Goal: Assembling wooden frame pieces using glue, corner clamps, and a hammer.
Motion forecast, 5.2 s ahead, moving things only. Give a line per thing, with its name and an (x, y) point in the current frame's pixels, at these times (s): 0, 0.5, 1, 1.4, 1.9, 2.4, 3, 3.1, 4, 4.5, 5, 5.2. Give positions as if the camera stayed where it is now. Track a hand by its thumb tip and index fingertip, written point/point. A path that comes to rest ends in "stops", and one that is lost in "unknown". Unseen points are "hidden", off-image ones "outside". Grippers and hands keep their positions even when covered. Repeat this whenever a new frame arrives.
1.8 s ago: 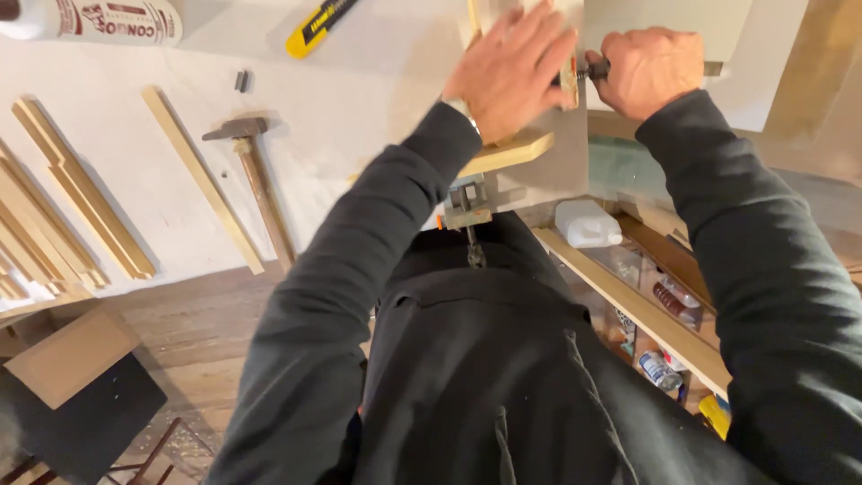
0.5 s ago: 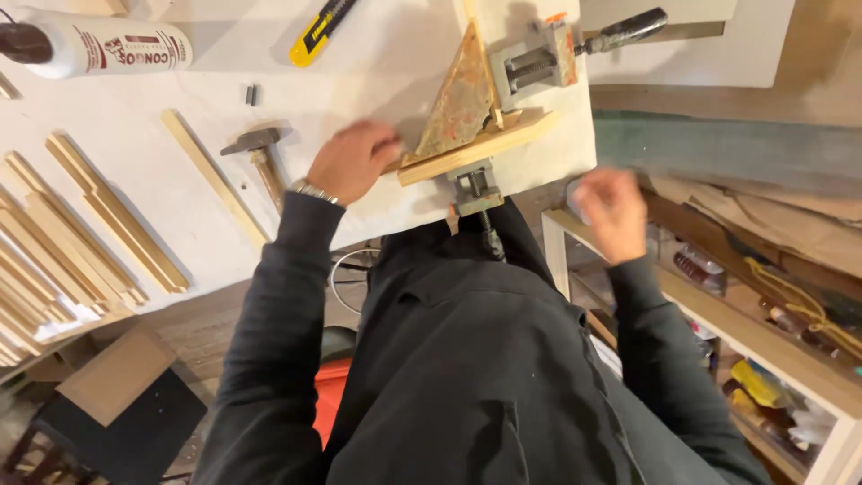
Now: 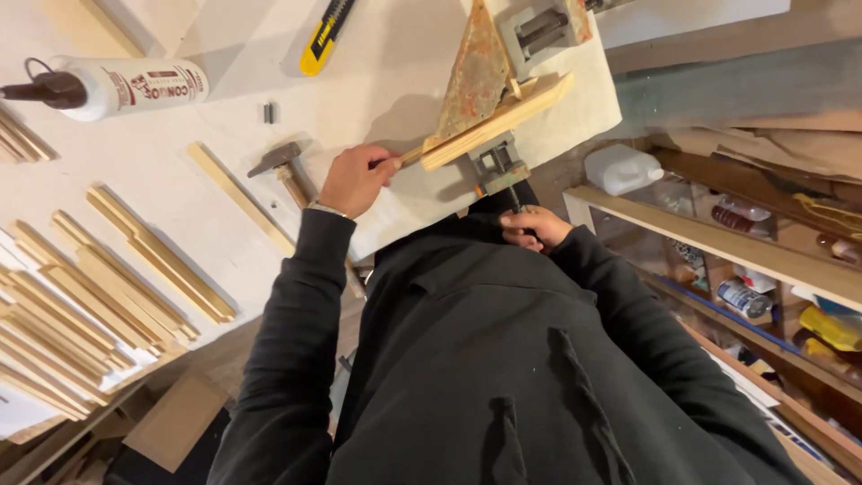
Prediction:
gray metal corner clamp: (519, 94) (504, 90) (499, 91) (519, 93) stops
thick mitered wooden piece: (496, 124) (496, 124) (496, 124) (489, 126) (456, 140) (449, 139) (457, 137) (460, 134) (433, 144) (432, 145) (438, 149) (422, 146)
short thin wooden strip: (428, 148) (417, 144) (422, 141) (434, 145) (444, 138) (436, 133) (427, 131) (425, 128) (422, 142) (416, 141) (419, 147) (414, 148)
left hand: (396, 164)/(392, 171) (389, 160)/(383, 167) (397, 155)/(393, 164) (401, 157)/(392, 162) (409, 155)/(402, 154) (409, 151)/(405, 147) (402, 150)/(399, 147) (400, 152)/(396, 148) (392, 193)/(387, 154) (390, 192)/(384, 154) (404, 187)/(398, 156) (395, 188)/(391, 163)
right hand: (507, 222)/(522, 230) (505, 204)/(517, 214) (497, 207)/(514, 215) (484, 174)/(557, 96) (478, 163)/(525, 106) (499, 168)/(521, 126) (512, 161)/(520, 126) (478, 180)/(482, 149) (484, 163)/(474, 142) (484, 160)/(475, 141) (478, 164)/(483, 136) (479, 197)/(495, 159)

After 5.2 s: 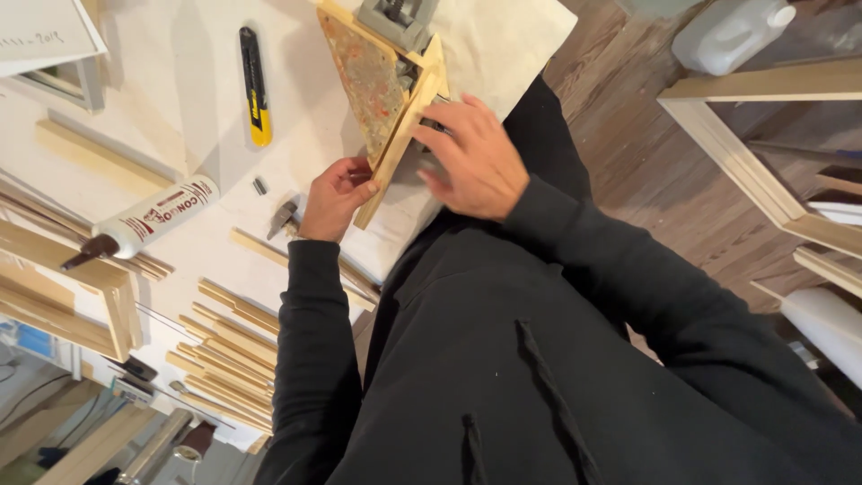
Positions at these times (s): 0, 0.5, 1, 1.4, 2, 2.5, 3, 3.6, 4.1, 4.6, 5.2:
gray metal corner clamp: (411, 70) (411, 70) (437, 88) (438, 87) (430, 87) (420, 94) (424, 67) (424, 67) (424, 67) (424, 67) (488, 33)
short thin wooden strip: (387, 143) (388, 151) (396, 148) (395, 148) (387, 150) (386, 152) (391, 148) (392, 146) (408, 113) stops
left hand: (377, 185)/(373, 163) (367, 191)/(374, 177) (371, 189)/(374, 184) (372, 189)/(377, 181) (368, 191)/(373, 181) (364, 194)/(369, 185) (369, 190)/(374, 182) (372, 188)/(377, 181) (361, 160)/(359, 151) (518, 209)/(522, 190) (550, 152)/(540, 154)
right hand: (432, 174)/(419, 132) (508, 188)/(496, 201) (505, 190)/(507, 208) (500, 193)/(518, 190) (493, 190)/(505, 191) (478, 199)/(490, 194) (456, 98)/(434, 57) (460, 78)/(469, 81) (532, 22)/(529, 58) outside outside

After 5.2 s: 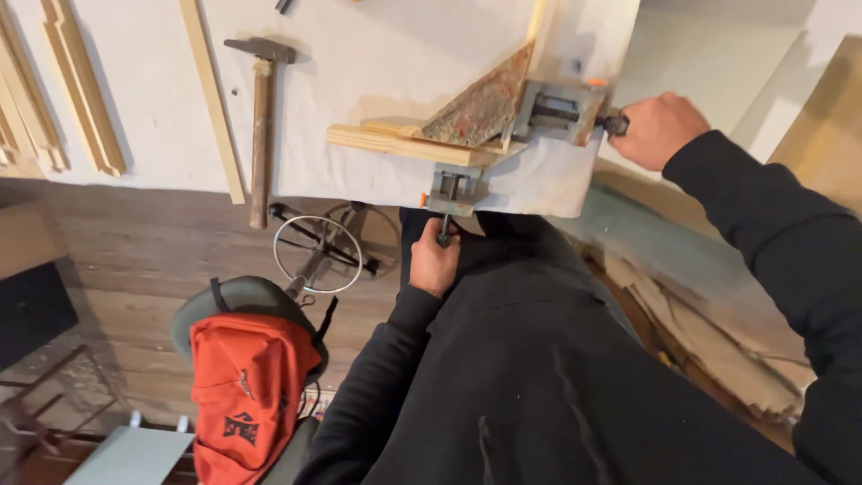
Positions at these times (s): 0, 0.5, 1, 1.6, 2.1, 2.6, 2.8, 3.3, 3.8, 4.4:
hammer with wooden handle: (261, 128) (261, 128) (261, 128) (261, 128) (232, 148) (297, 214) (401, 185) (546, 202) (552, 184) (578, 204)
gray metal corner clamp: (502, 141) (495, 133) (503, 110) stops
small metal nail: (234, 92) (234, 92) (234, 92) (152, 133) (72, 172) (168, 210) (253, 220) (460, 242) hidden hidden
left hand: (456, 235)/(449, 230) (455, 229)/(438, 225) (293, 171)/(293, 171) (248, 101)/(242, 100) (148, 155)/(133, 151) (245, 200)/(235, 198) (344, 227)/(332, 227) (457, 246)/(453, 238) (471, 224)/(468, 216) (485, 118)/(479, 127)
right hand: (616, 133)/(633, 133) (610, 127)/(623, 113) (642, 140)/(671, 96) (343, 258)/(348, 245) (238, 206)/(239, 216) (294, 238)/(303, 241) (393, 222)/(396, 222) (481, 237)/(476, 242) (496, 231)/(495, 226) (539, 242)/(540, 247)

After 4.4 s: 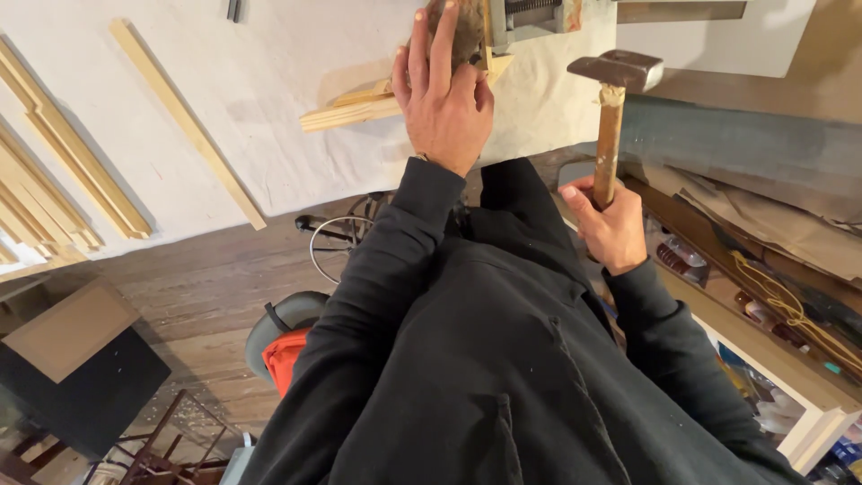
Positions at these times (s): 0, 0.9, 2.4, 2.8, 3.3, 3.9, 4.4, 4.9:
hammer with wooden handle: (609, 137) (590, 130) (535, 132) (535, 129) (567, 136) (533, 139) (540, 130) (537, 132)
left hand: (475, 75)/(472, 87) (477, 70)/(472, 86) (475, 72)/(472, 77) (476, 71)/(472, 75) (479, 66)/(468, 59) (468, 12)/outside (467, 4)/outside outside
right hand: (567, 187)/(569, 192) (564, 193)/(589, 189) (543, 185)/(552, 137) (544, 185)/(553, 139) (562, 206)/(574, 187) (538, 218)/(560, 177) (531, 217)/(550, 177) (527, 221)/(546, 185)

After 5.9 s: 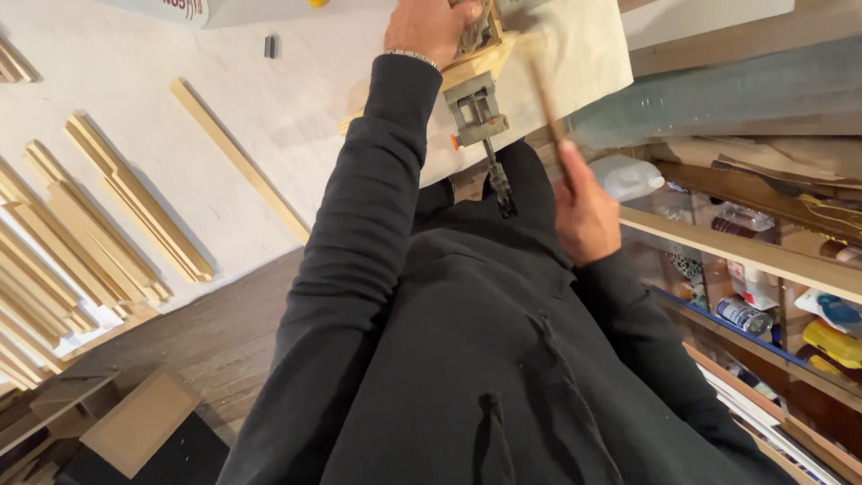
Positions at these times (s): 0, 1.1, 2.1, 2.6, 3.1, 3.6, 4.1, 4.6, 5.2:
hammer with wooden handle: (547, 102) (673, 104) (562, 105) (578, 101) (572, 107) (322, 142) (362, 182) stops
gray metal corner clamp: (486, 54) (486, 54) (486, 54) (486, 54) (486, 54) (486, 54) (486, 54) (598, 92) (604, 82)
left hand: (470, 5)/(454, 6) (519, 102)/(509, 47) (481, 34)/outside (478, 24)/(459, 9) (488, 40)/(480, 13) (341, 158)/(302, 116) (420, 191)/(411, 182) (538, 206)/(522, 203) (546, 209)/(542, 207)
right hand: (563, 184)/(576, 145) (596, 192)/(622, 163) (574, 182)/(595, 138) (576, 179)/(594, 144) (571, 189)/(596, 147) (549, 191)/(543, 177) outside (715, 84)/(729, 72) (706, 70)/(726, 65)

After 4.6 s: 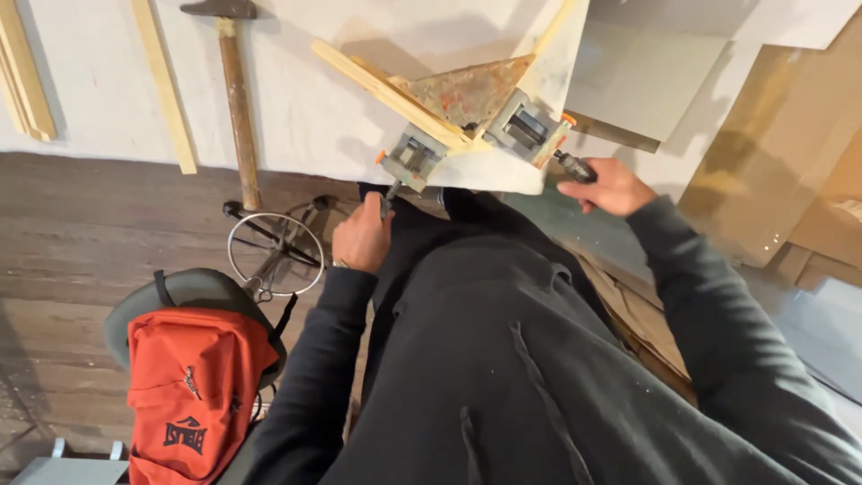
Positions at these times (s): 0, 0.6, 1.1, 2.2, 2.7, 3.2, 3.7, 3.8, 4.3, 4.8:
gray metal corner clamp: (471, 133) (483, 130) (484, 127) (457, 116) (453, 112) (450, 112) (450, 107) (450, 100) (454, 99) (463, 107)
paint-stained triangular block: (469, 92) (469, 92) (469, 92) (469, 92) (469, 92) (469, 92) (432, 48) (431, 13) outside outside
long thin wooden frame section: (541, 46) (541, 46) (541, 46) (541, 46) (541, 46) (541, 46) (541, 46) (541, 46) (514, 32) (538, 86)
left hand: (390, 213)/(376, 202) (397, 219)/(395, 216) (375, 211)/(360, 192) (323, 178)/(343, 202) (411, 149)/(356, 111) (423, 135)/(379, 94) (420, 134)/(380, 95) (420, 136)/(381, 95) (421, 133)/(381, 92) (435, 174)/(422, 149)
right hand: (564, 185)/(579, 182) (565, 171)/(580, 176) (596, 190)/(572, 206) (583, 170)/(571, 177) (514, 148)/(547, 97) (477, 123)/(512, 72) (446, 92)/(450, 1) (448, 73)/outside (532, 26)/(516, 27) (485, 124)/(469, 110)

